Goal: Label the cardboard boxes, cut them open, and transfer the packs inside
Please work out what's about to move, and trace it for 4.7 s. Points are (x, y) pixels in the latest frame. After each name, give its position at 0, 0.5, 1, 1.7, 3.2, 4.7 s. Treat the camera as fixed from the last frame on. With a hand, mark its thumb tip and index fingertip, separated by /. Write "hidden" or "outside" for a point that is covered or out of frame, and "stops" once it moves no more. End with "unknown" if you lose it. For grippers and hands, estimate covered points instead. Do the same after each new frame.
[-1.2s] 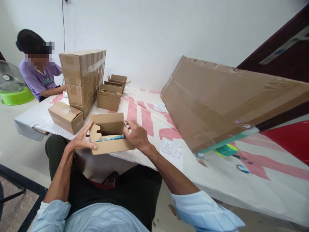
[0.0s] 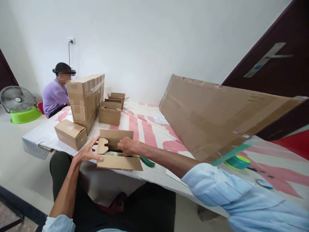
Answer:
open small cardboard box: (117, 151) (118, 151) (118, 151) (117, 152) (117, 152) (122, 148)
light blue snack pack: (114, 153) (114, 151) (117, 146) (117, 120) (118, 103) (148, 131)
left hand: (103, 159)/(101, 136) (107, 159)/(103, 136) (107, 157)/(101, 134) (107, 124)/(106, 123) (108, 108)/(106, 107) (107, 149)/(107, 137)
right hand: (124, 153)/(121, 152) (120, 153)/(119, 151) (121, 138)/(124, 143) (131, 113)/(128, 112) (132, 103)/(127, 107) (156, 138)/(153, 137)

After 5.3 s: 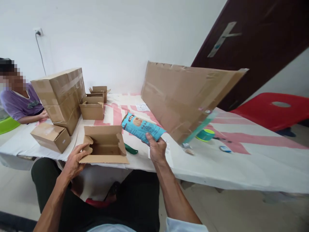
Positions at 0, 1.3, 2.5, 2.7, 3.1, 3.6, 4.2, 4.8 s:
open small cardboard box: (105, 146) (92, 131) (94, 118) (93, 115) (93, 112) stops
light blue snack pack: (142, 128) (92, 116) hidden hidden hidden hidden hidden hidden
taped small cardboard box: (51, 137) (51, 137) (51, 137) (51, 137) (51, 137) (51, 137) (65, 143) (89, 152)
left hand: (83, 159)/(91, 155) (77, 142)/(81, 138) (98, 126)/(96, 131) (97, 124)/(95, 129) (96, 120)/(95, 125) (97, 128)/(96, 125) (57, 135)/(51, 135) (74, 155)/(72, 137)
right hand: (145, 133)/(147, 132) (109, 125)/(106, 127) (121, 147)/(120, 143) (122, 146)/(120, 142) (122, 146)/(119, 142) (121, 147)/(120, 144) (127, 152)/(128, 151) (127, 152)/(128, 151)

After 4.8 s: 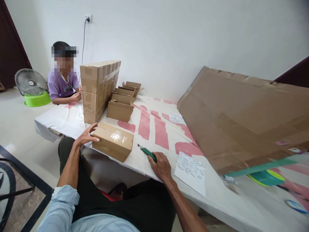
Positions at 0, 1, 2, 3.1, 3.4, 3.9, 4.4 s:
taped small cardboard box: (113, 142) (124, 145) (133, 148) (130, 138) stops
green utility knife: (149, 153) hidden (160, 155) stops
small white label sticker: hidden hidden hidden (221, 157) (216, 179) (206, 171) (202, 169)
small white label sticker: hidden hidden (126, 140) (117, 133) (114, 131) stops
left hand: (100, 140)/(99, 124) (108, 153)/(103, 129) (130, 160)/(125, 131) (121, 148)/(115, 126) (119, 144)/(113, 124) stops
right hand: (149, 155)/(150, 155) (143, 144)/(142, 140) (125, 135)/(126, 138) (222, 158)/(221, 160) (218, 179)/(215, 181) (207, 172)/(204, 172) (203, 172)/(199, 172)

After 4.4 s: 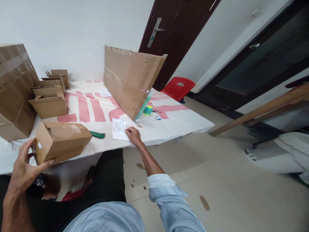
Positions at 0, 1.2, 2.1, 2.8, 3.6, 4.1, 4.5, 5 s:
taped small cardboard box: (63, 142) (65, 144) (61, 153) (60, 153) (63, 146) (62, 141) stops
small white label sticker: (40, 146) (44, 148) (54, 151) (54, 149) (67, 128) (139, 128) (131, 130) (129, 131)
left hand: (51, 157)/(36, 137) (55, 162)/(40, 142) (68, 165)/(49, 143) (70, 165)/(50, 143) (63, 164)/(45, 143) (56, 156)/(39, 137) stops
right hand: (126, 131)/(125, 133) (127, 134)/(125, 136) (54, 152)/(56, 154) (52, 149)/(58, 151) (63, 126)/(72, 129) (138, 128)/(139, 132) (131, 130)/(129, 132) (130, 130)/(128, 132)

